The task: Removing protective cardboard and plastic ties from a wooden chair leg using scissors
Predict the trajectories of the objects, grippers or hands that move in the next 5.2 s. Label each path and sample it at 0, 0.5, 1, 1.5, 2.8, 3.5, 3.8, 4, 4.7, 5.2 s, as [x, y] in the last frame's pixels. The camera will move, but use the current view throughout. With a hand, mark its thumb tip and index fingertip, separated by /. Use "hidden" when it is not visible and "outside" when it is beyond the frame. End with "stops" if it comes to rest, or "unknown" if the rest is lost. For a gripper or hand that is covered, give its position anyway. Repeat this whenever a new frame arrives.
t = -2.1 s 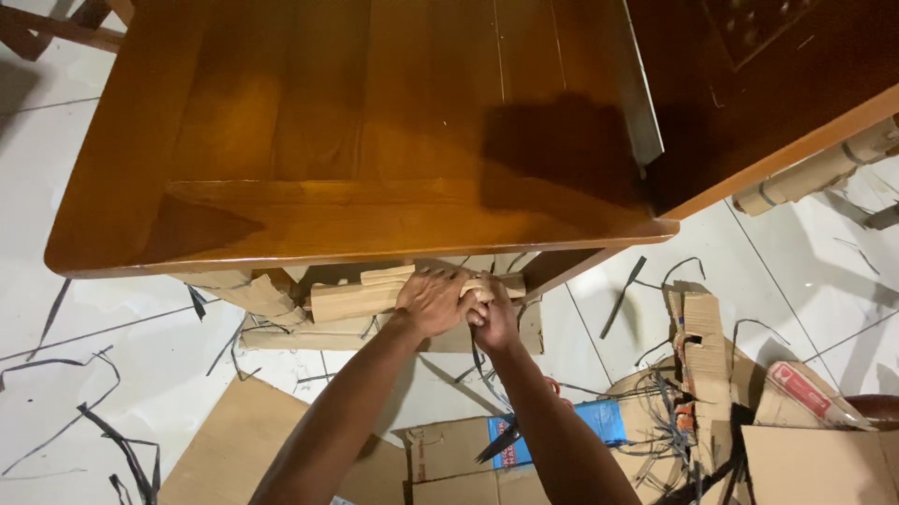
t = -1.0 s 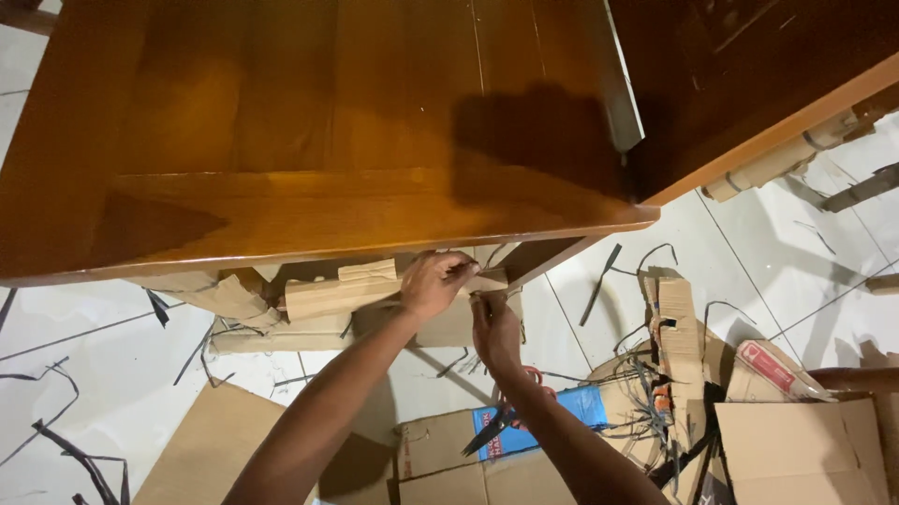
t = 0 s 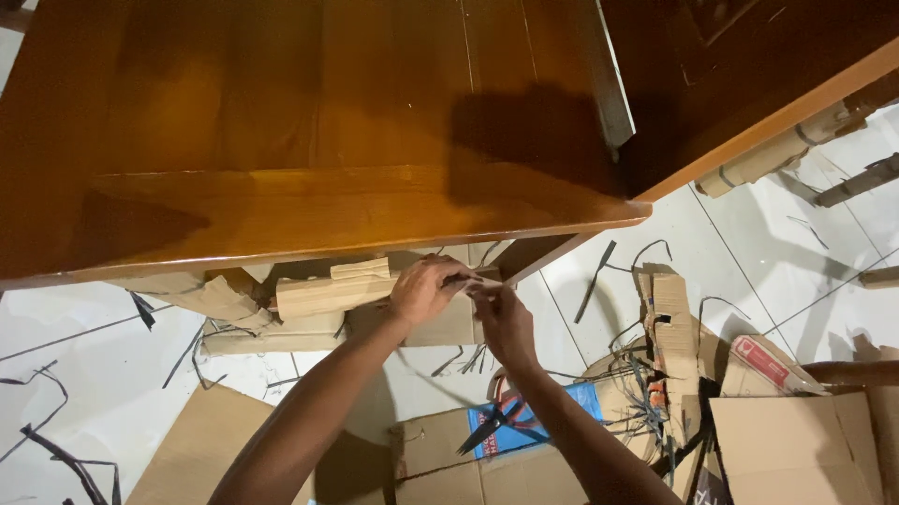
right hand: [477, 296]/[481, 301] [476, 285]/[475, 287] [472, 285]/[465, 280] [471, 277]/[469, 286] [480, 300]/[482, 310] [465, 282]/[463, 291] [471, 279]/[466, 288] [475, 278]/[470, 292] [466, 278]/[473, 276] [485, 287]/[481, 292]

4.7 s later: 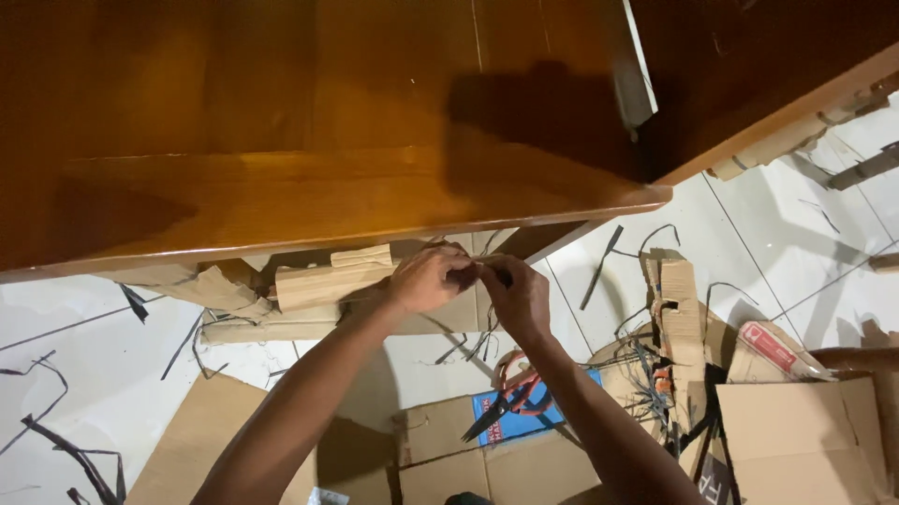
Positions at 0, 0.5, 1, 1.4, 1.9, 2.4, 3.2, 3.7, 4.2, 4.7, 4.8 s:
long black plastic tie: [475, 269] [479, 267] [472, 262] [472, 265] [469, 262] [470, 267] [463, 283] [469, 280] [471, 281] [449, 303] [449, 301]
left hand: [460, 281]/[477, 270] [472, 266]/[474, 263] [466, 257]/[479, 255] [470, 265]/[472, 261] [468, 260]/[470, 257] [456, 245]/[466, 249] [452, 250]/[446, 257] [462, 236]/[447, 263] [466, 258]/[464, 263] [457, 263]/[452, 272] [458, 259]/[452, 271]
right hand: [472, 267]/[478, 265] [491, 276]/[487, 280] [469, 265]/[464, 275] [475, 263]/[474, 272] [472, 268]/[472, 263] [479, 272]/[482, 280] [461, 306]/[461, 316] [462, 287]/[462, 290] [470, 290]/[464, 285] [449, 321]/[448, 322] [447, 321]/[448, 323]

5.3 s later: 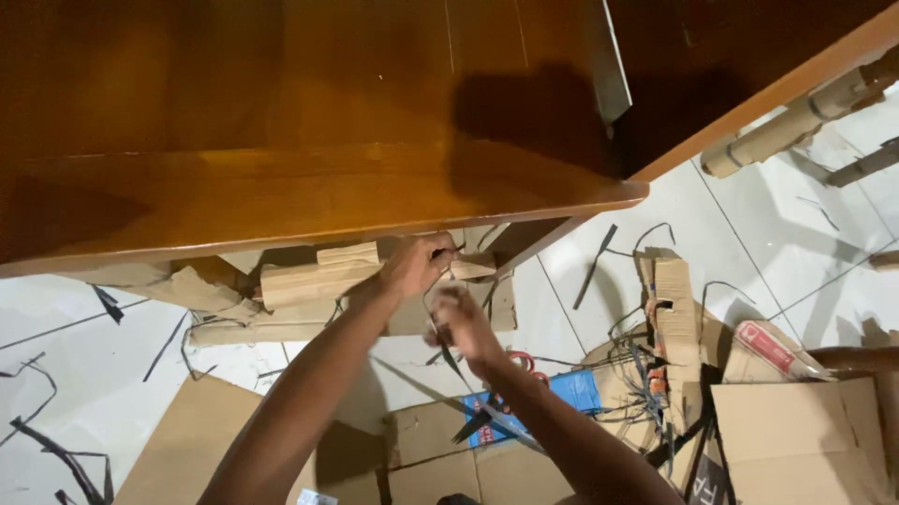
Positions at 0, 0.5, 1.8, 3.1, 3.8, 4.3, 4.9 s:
long black plastic tie: [449, 351] [452, 283] [451, 265] stops
right hand: [443, 303]/[439, 295] [451, 285]/[445, 293] [448, 265]/[448, 261] [451, 270]/[450, 264] stops

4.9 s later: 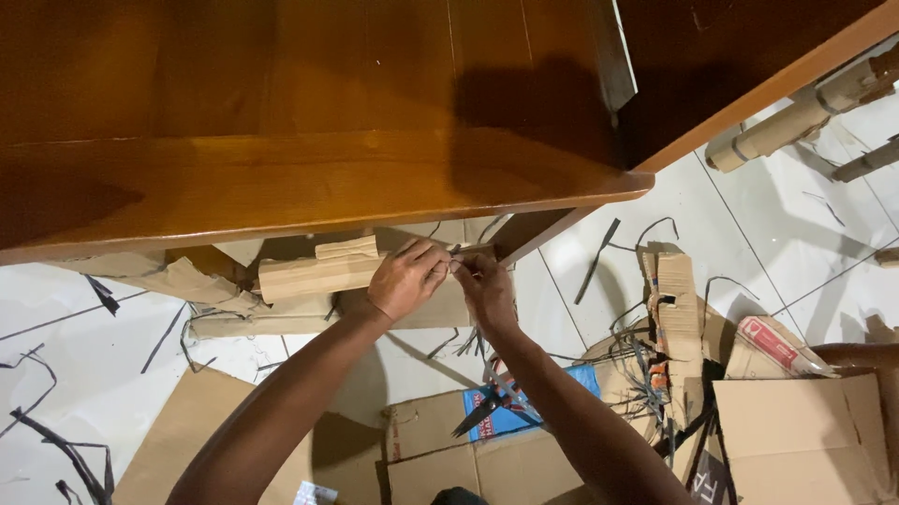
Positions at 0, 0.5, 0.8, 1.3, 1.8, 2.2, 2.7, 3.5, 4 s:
red-handled scissors: [494, 398] [494, 398] [494, 398] [494, 398] [494, 398] [503, 394] [531, 367] [458, 341] [458, 341]
long black plastic tie: [455, 262] [458, 276] [460, 279] [459, 295] [441, 356] [429, 372] [432, 371] stops
left hand: [446, 261]/[444, 264] [444, 261]/[442, 261] [448, 260]/[444, 258] [443, 263]/[447, 257] [435, 298]/[445, 303] [420, 297]/[431, 286] [423, 301]/[436, 295] stops
right hand: [451, 265]/[452, 263] [460, 288]/[463, 284] [463, 294]/[462, 295] [465, 317]/[459, 314] [477, 378]/[465, 365] [525, 399]/[509, 378] [525, 383]/[524, 369] [466, 344]/[459, 345] [458, 332]/[459, 345]

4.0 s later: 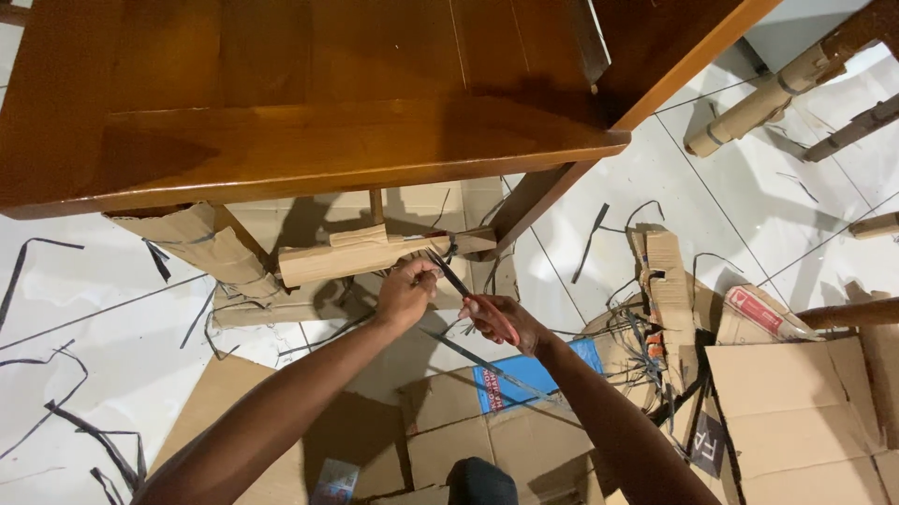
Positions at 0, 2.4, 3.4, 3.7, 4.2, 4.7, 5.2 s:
red-handled scissors: [471, 297] [398, 345] stops
long black plastic tie: [449, 344] [409, 293] [360, 276] [355, 274] stops
left hand: [433, 274]/[441, 276] [361, 271]/[354, 251] [356, 260]/[349, 256] [350, 254]/[346, 259] [345, 249]/[344, 257] [339, 251]/[341, 254] [349, 259]/[346, 249]
right hand: [468, 301]/[469, 316] [411, 304]/[402, 312] [376, 263]/[362, 246] [375, 256]/[369, 249] [372, 252]/[368, 252] [373, 256]/[367, 250] [378, 258]/[367, 245]

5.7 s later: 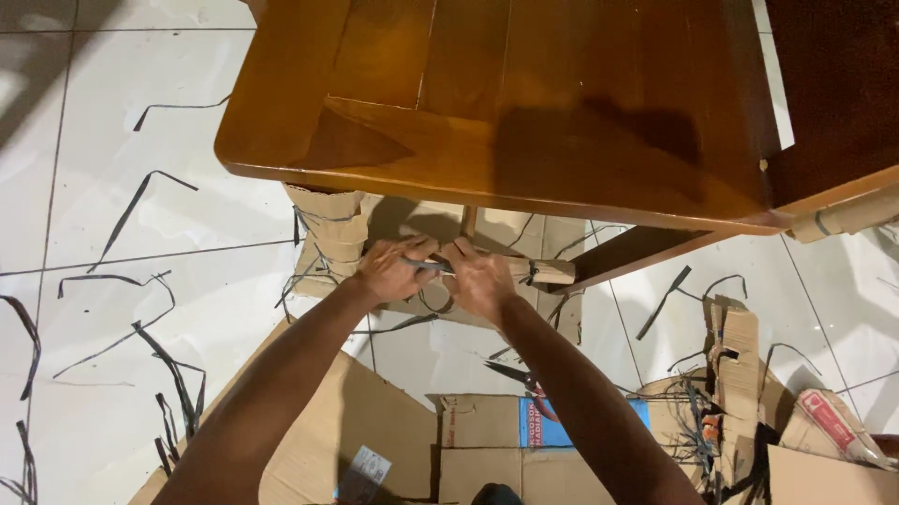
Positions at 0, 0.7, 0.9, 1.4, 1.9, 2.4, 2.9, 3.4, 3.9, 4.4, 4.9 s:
long black plastic tie: [438, 268] [473, 362] [468, 329] [459, 321] [439, 330] [444, 329] [445, 300] [476, 358] [459, 360] [462, 359] [482, 373]
left hand: [439, 269]/[434, 255] [443, 268]/[430, 260] [441, 267]/[431, 262] [444, 264]/[434, 250] [440, 258]/[430, 237] [435, 243]/[440, 243] [438, 251]/[440, 251] [438, 267]/[436, 275] [435, 264]/[434, 262] [437, 269]/[441, 268] [440, 259]/[444, 259]
right hand: [445, 279]/[444, 254] [456, 359]/[464, 365] [465, 329]/[466, 345] [452, 287]/[447, 287] [433, 273]/[435, 274] [435, 285]/[433, 287] [442, 274]/[439, 282] [450, 274]/[437, 279] [446, 266]/[446, 264] [443, 269]/[445, 267] [438, 267]/[434, 264]

